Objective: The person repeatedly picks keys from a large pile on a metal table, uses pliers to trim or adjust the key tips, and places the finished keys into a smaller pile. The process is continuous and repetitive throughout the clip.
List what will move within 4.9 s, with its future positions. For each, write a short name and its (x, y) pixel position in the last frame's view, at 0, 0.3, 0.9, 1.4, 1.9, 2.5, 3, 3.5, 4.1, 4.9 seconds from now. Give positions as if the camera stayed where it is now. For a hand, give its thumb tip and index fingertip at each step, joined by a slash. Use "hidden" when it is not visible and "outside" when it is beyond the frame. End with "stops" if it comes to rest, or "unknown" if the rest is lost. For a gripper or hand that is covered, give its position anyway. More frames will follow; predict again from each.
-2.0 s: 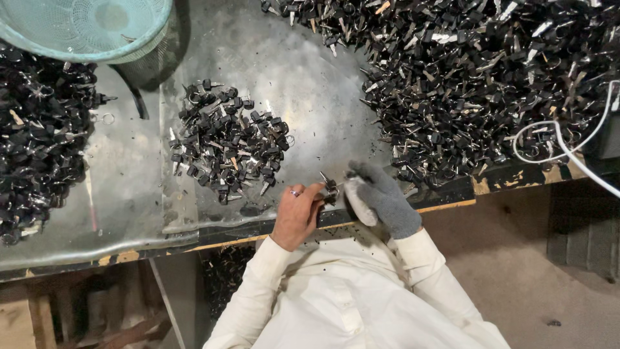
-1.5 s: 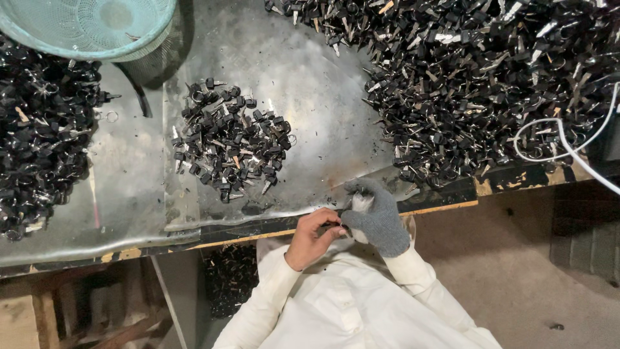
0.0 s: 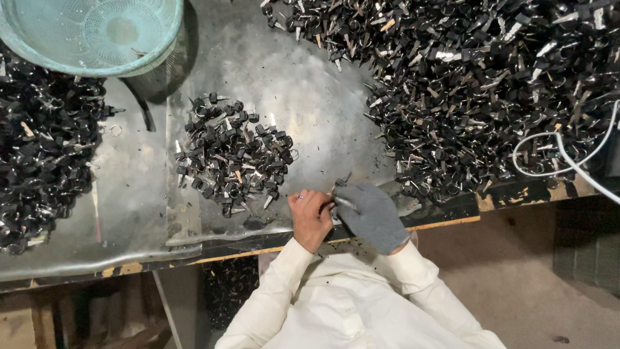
metal trimming tool with pale handle: (345, 203) (345, 204) (343, 206) hidden hidden (338, 212) (356, 204) (363, 188) hidden hidden
black-headed keys on a ring: (338, 188) (338, 187) (339, 186) (337, 183) (334, 182) (324, 181) (325, 184) (337, 187) (336, 177) (327, 177)
left hand: (326, 206)/(329, 201) (326, 205)/(329, 200) (324, 200)/(331, 191) (321, 201)/(329, 190) (320, 201)/(327, 188) (317, 195)/(304, 172) (315, 194)/(306, 178) (323, 196)/(329, 187) (322, 195)/(316, 176) (309, 200)/(319, 183)
right hand: (342, 207)/(340, 193) (341, 207)/(340, 193) (339, 203)/(338, 195) (339, 207)/(336, 194) (332, 199)/(333, 192) (335, 215)/(335, 198) (355, 194)/(348, 170) (347, 195)/(360, 170) (331, 199)/(332, 185) (329, 200)/(327, 188)

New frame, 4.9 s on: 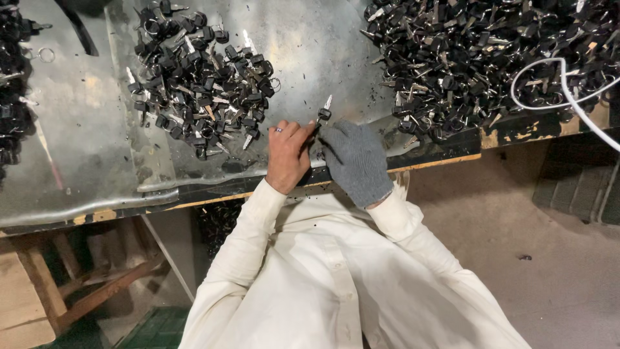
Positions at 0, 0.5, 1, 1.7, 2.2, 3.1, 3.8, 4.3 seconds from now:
metal trimming tool with pale handle: hidden (348, 168) (350, 144) (398, 145) (382, 152) (342, 151) (344, 137) (342, 146)
black-headed keys on a ring: (323, 116) (315, 131) hidden hidden hidden hidden hidden hidden
black-headed keys on a ring: hidden hidden hidden hidden (346, 138) (326, 121) (337, 115) (335, 117)
left hand: (302, 143)/(313, 124) (307, 135)/(307, 119) (271, 109)/(264, 84) (394, 58)/(413, 26) (348, 139)/(347, 126) (317, 143)/(323, 136) (323, 133)/(325, 123) (323, 141)/(328, 132)
right hand: (326, 144)/(324, 129) (337, 172)/(333, 147) (332, 150)/(342, 127) (379, 149)/(398, 123) (361, 158)/(371, 136) (335, 149)/(335, 133) (339, 139)/(339, 121) (335, 146)/(335, 134)

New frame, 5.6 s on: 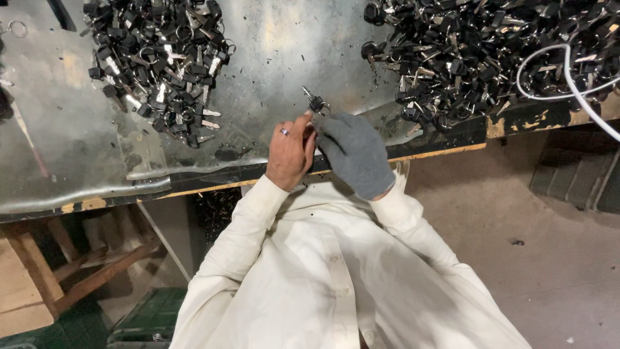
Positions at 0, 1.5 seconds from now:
right hand: (323, 139)/(318, 119) (333, 136)/(338, 122)

